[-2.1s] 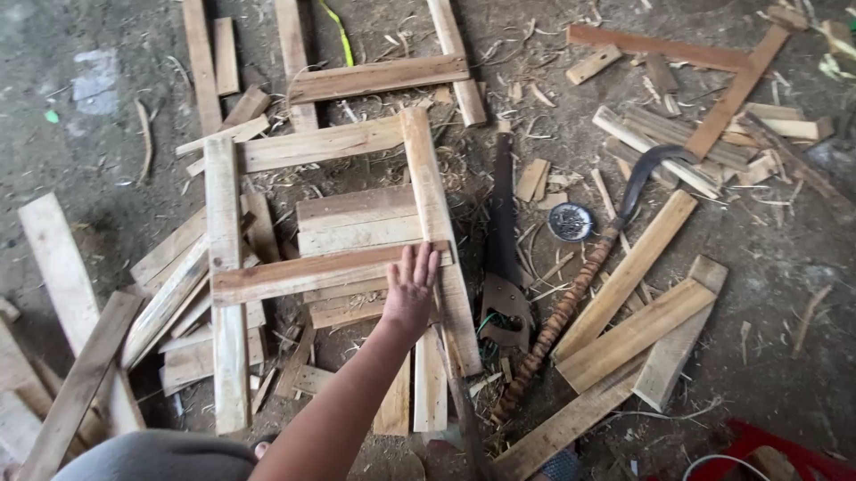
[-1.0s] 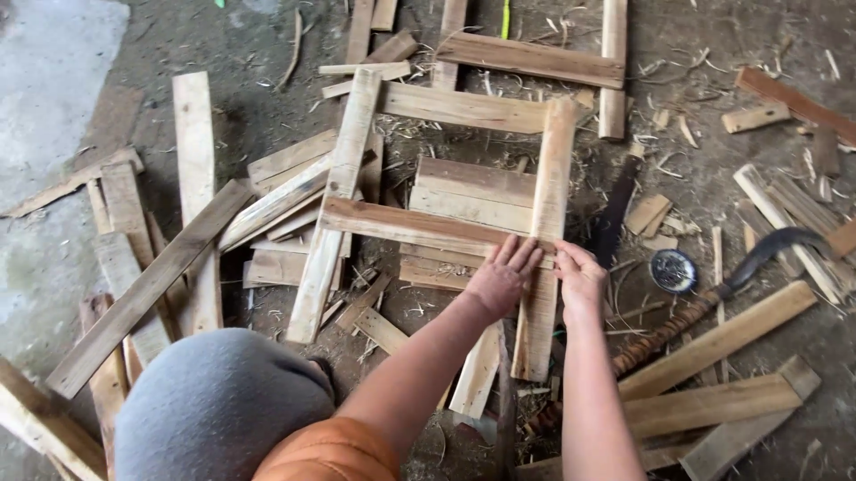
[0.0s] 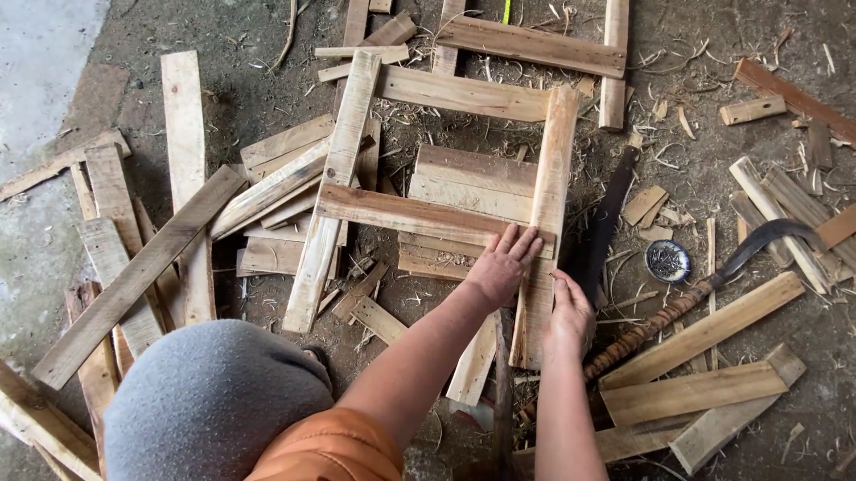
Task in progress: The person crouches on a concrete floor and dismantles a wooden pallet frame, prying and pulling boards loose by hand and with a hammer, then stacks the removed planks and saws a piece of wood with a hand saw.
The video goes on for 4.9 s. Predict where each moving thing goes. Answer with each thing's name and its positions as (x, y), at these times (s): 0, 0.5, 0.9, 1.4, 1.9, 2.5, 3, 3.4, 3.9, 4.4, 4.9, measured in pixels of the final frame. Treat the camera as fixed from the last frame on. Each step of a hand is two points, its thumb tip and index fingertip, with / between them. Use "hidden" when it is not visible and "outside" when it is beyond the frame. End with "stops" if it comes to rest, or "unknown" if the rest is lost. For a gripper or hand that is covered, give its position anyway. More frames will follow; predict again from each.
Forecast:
left hand: (522, 277)/(540, 240) (523, 267)/(541, 244) (512, 266)/(541, 245) (514, 263)/(542, 245) (523, 260)/(547, 244) (521, 257)/(545, 242) (524, 256)/(545, 244) (518, 261)/(538, 244) (526, 254)/(539, 245) (528, 255)/(539, 245) (536, 257)/(544, 242)
right hand: (558, 277)/(558, 270) (559, 283)/(560, 274) (560, 282)/(560, 273) (559, 282)/(561, 274) (557, 281)/(559, 274) (570, 251)/(569, 244) (540, 273)/(539, 270) (509, 293)/(510, 288) (512, 295)/(513, 290) (565, 285)/(571, 277) (581, 264)/(582, 254)

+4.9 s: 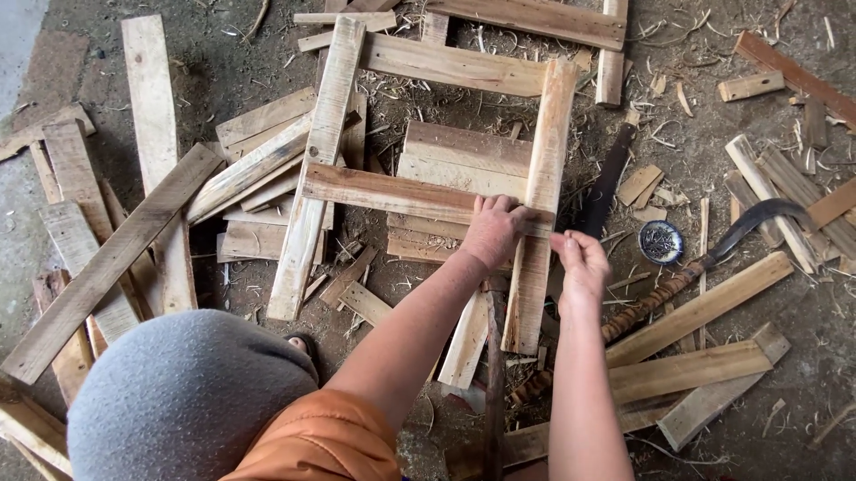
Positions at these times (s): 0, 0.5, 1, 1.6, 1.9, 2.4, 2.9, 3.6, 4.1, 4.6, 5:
claw hammer with wooden handle: (495, 367) (495, 367) (495, 367) (495, 367) (494, 383) (502, 380) (500, 413) (596, 341) (594, 266) (577, 244) (576, 243)
left hand: (522, 233)/(530, 217) (534, 222)/(531, 213) (536, 225)/(531, 220) (538, 223)/(536, 220) (538, 223)/(536, 219) (542, 220)/(538, 219) (545, 217)/(538, 216) (543, 215)/(538, 217) (540, 221)/(537, 216) stops
right hand: (568, 240)/(569, 231) (541, 226)/(543, 208) (541, 236)/(549, 210) (536, 342)/(532, 335) (482, 360)/(486, 372) (491, 382)/(503, 369) (481, 413)/(482, 395) (565, 354)/(567, 324) (559, 277)/(581, 267) (555, 257)/(574, 246) (550, 258)/(567, 247)

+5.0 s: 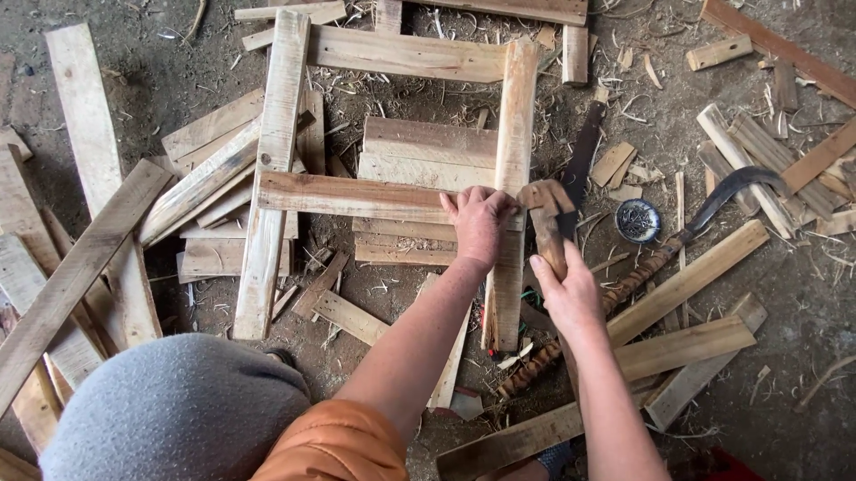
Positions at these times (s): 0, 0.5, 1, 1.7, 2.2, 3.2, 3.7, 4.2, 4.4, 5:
claw hammer with wooden handle: (556, 271) (554, 273) (565, 277) (582, 269) (571, 272) (555, 281) (630, 264) (632, 263) (573, 273) (603, 265)
left hand: (515, 213)/(513, 208) (514, 212)/(512, 207) (492, 211)/(499, 200) (498, 211)/(500, 198) (498, 212)/(498, 200) (496, 215)/(493, 200) (492, 208)/(496, 200) (493, 210)/(496, 202) (495, 210)/(499, 201) (494, 217)/(494, 197)
right hand: (530, 257)/(548, 241) (532, 256)/(545, 246) (544, 258)/(554, 249) (561, 243)/(570, 239) (553, 244)/(560, 256) (533, 258)/(543, 274) (612, 246)/(613, 236) (615, 234)/(608, 241) (572, 243)/(577, 247) (585, 246)/(582, 246)

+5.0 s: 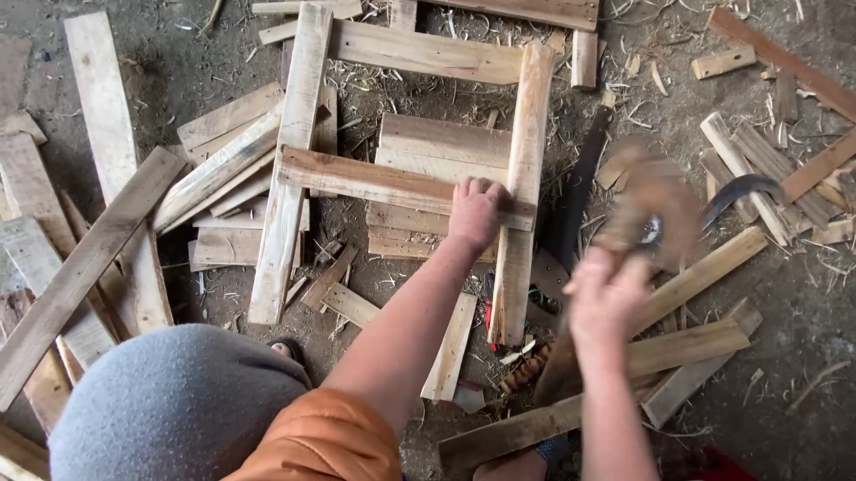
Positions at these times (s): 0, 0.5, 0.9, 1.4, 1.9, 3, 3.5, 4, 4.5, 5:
claw hammer with wooden handle: (609, 265) (570, 320) (578, 355) (562, 348) (554, 373) (554, 347) (579, 354) (574, 274) (703, 267) (617, 276)
left hand: (501, 219)/(501, 200) (500, 222)/(504, 194) (493, 234)/(502, 202) (501, 229)/(515, 190) (492, 227)/(502, 187) stops
right hand: (591, 247)/(589, 248) (557, 289)/(565, 305) (566, 331)/(582, 341) (547, 331)/(569, 336) (558, 249)/(544, 245) (539, 307)/(563, 300) (572, 321)/(584, 309) (544, 249)/(565, 235) (650, 238)/(673, 234) (597, 247)/(607, 262)

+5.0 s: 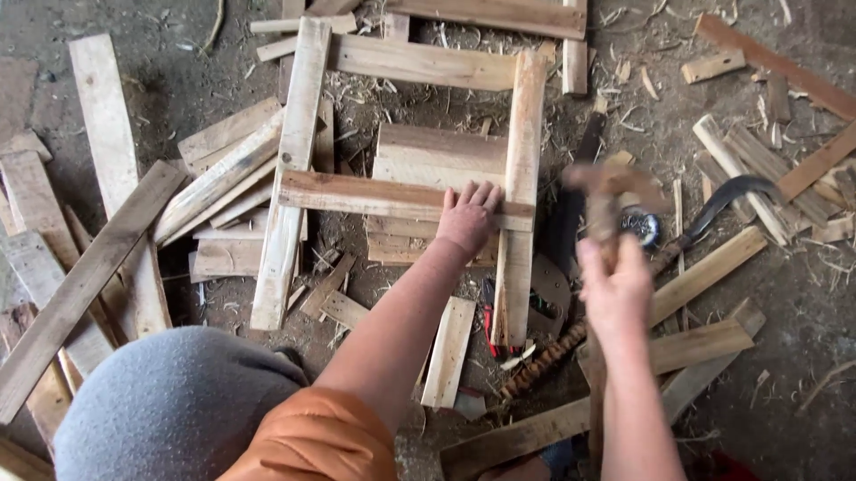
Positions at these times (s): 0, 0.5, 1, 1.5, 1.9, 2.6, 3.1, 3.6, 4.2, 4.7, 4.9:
wooden frame: (407, 202) (408, 201) (413, 203) (414, 195) (414, 195) (447, 193) (505, 225) (508, 220) (511, 220) (454, 203) (401, 200)
claw hammer with wooden handle: (602, 267) (563, 272) (561, 275) (590, 336) (576, 341) (547, 447) outside stops
left hand: (497, 232)/(500, 191) (494, 231)/(503, 190) (491, 225)/(503, 190) (485, 208)/(492, 166) (253, 186)/(233, 180) (300, 226)/(318, 251) (368, 257)/(377, 286) (384, 257)/(390, 271) (371, 263)/(383, 260) (308, 244)/(325, 250) (268, 244)/(282, 253)
right hand: (586, 245)/(597, 260) (550, 261)/(560, 269) (538, 254)/(554, 256) (571, 326)/(595, 311) (567, 309)/(579, 301) (564, 289)/(565, 294) (617, 323)/(618, 321) (594, 320)/(615, 316) (637, 316)/(639, 324) (578, 302)/(582, 307) (520, 293)/(528, 302)

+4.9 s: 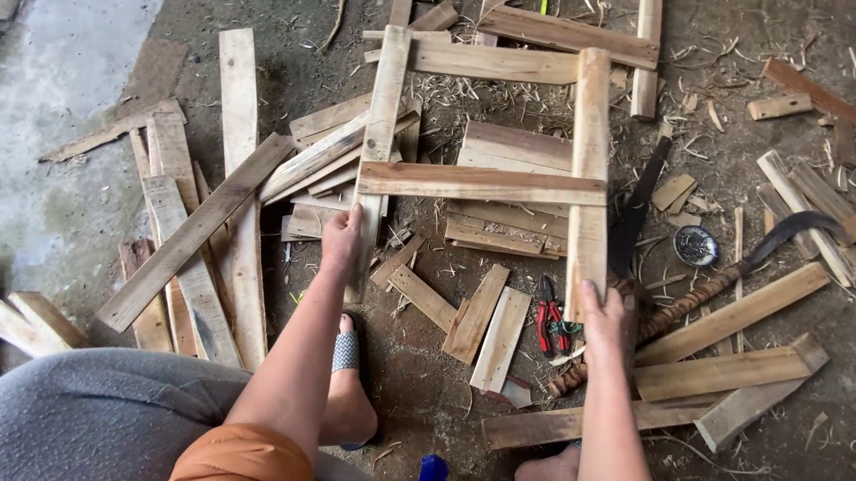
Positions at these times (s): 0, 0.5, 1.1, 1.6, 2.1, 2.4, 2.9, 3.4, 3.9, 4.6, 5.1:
wooden frame: (481, 184) (447, 188) (454, 198) (490, 201) (559, 234) (559, 236) (542, 234) (543, 236) (547, 236) (551, 235) (556, 234)
short pale grey plank: (758, 395) (758, 395) (758, 395) (758, 395) (758, 395) (758, 395) (758, 395) (761, 396) (775, 394) (722, 342) (723, 332)
short tan plank: (722, 373) (722, 373) (722, 373) (722, 373) (722, 373) (722, 373) (722, 373) (722, 373) (722, 373) (722, 373) (744, 365)
left hand: (365, 206)/(370, 220) (339, 213)/(342, 228) (346, 198)/(349, 231) (374, 194)/(373, 220) (450, 209)/(439, 239) (455, 210)/(441, 238) (451, 210)/(437, 234) (451, 207)/(438, 235) (453, 207)/(440, 234) (456, 206)/(444, 234) (462, 204)/(449, 233)
right hand: (579, 279)/(583, 292) (543, 273)/(566, 282) (550, 280)/(564, 277) (611, 286)/(612, 296) (688, 338)/(675, 348) (673, 344)/(659, 353) (669, 351)/(677, 362) (706, 417)/(721, 439) (752, 429)/(743, 437) (702, 383)/(696, 384) (682, 382)/(705, 382)

